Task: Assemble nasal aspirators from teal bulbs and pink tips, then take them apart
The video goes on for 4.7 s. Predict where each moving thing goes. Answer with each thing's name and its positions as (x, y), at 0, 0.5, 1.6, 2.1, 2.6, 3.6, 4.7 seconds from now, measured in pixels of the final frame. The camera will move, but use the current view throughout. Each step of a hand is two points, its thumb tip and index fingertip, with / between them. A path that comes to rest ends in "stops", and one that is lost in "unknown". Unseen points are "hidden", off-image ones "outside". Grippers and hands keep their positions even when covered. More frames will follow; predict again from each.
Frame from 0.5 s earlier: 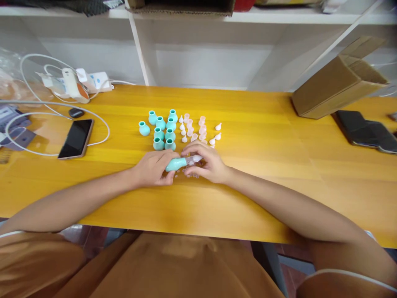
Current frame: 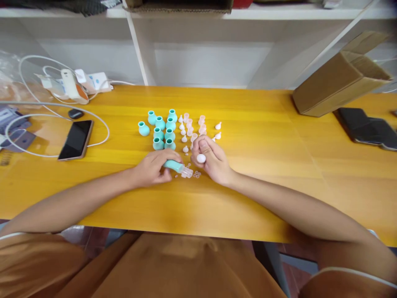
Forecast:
teal bulb with translucent pink collar: (176, 167) (166, 176) (167, 179) (168, 181) (126, 129) (131, 118) (132, 120)
pale pink nozzle tip: (201, 158) (181, 168) (178, 169) (195, 142) (212, 114) (226, 120) (225, 122)
left hand: (172, 169)/(179, 162) (183, 173)/(184, 167) (175, 173)/(182, 169) (173, 171)/(181, 172) (141, 123)/(134, 121) (134, 117)/(130, 116) (134, 124)/(133, 121)
right hand: (200, 142)/(193, 153) (183, 159)/(176, 154) (179, 180)/(175, 147) (179, 167)/(179, 163) (212, 116)/(208, 115) (223, 121)/(222, 121) (225, 124)/(222, 123)

